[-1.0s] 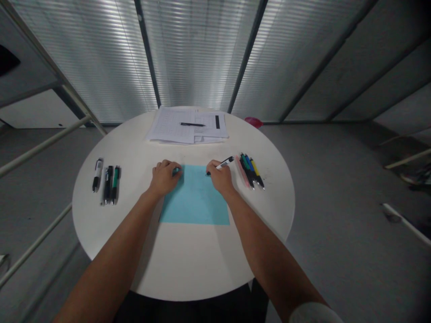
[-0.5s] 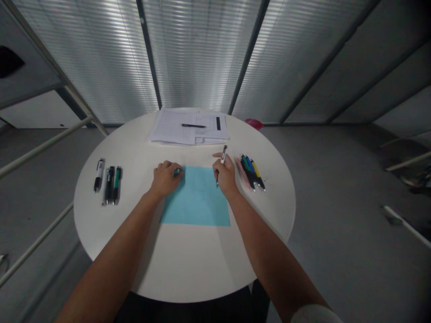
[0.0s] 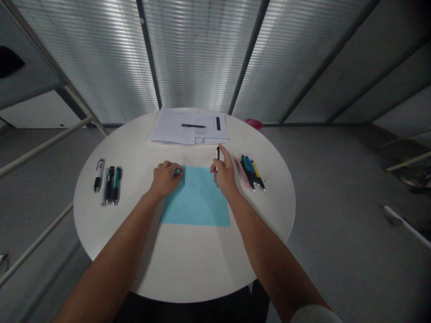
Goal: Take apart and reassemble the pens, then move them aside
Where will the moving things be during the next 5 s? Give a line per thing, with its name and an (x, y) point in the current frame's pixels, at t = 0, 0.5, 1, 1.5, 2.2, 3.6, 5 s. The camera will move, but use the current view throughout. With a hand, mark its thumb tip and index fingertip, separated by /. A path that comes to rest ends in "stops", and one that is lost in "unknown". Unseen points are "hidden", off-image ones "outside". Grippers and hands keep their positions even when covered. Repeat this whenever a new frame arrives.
white and black pen: (218, 166) (218, 169) (218, 167) (222, 163) (232, 162) (239, 172) (239, 172)
green and black pen: (116, 184) (116, 184) (116, 184) (116, 184) (116, 184) (116, 184) (125, 185)
left hand: (181, 173)/(182, 169) (181, 173)/(182, 169) (181, 173)/(182, 169) (181, 173)/(182, 169) (181, 173)/(182, 169) (181, 172)/(182, 169) (149, 167)/(147, 163)
right hand: (215, 160)/(219, 145) (215, 162)/(216, 150) (216, 163)/(221, 149) (221, 164)/(219, 155) (229, 167)/(225, 159) (216, 168)/(211, 167) (213, 169)/(208, 170)

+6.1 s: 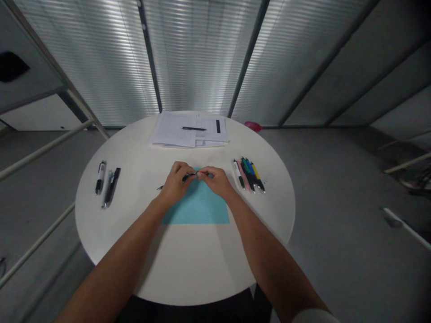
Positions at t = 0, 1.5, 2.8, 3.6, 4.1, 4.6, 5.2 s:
green and black pen: (183, 179) (195, 163) stops
left hand: (194, 176)/(194, 173) (176, 164)/(176, 163) stops
right hand: (198, 174)/(196, 176) (215, 159)/(212, 162) (213, 162)/(212, 161) (213, 161)/(212, 163) (213, 161)/(212, 162) (213, 162)/(211, 162) (213, 165)/(211, 162)

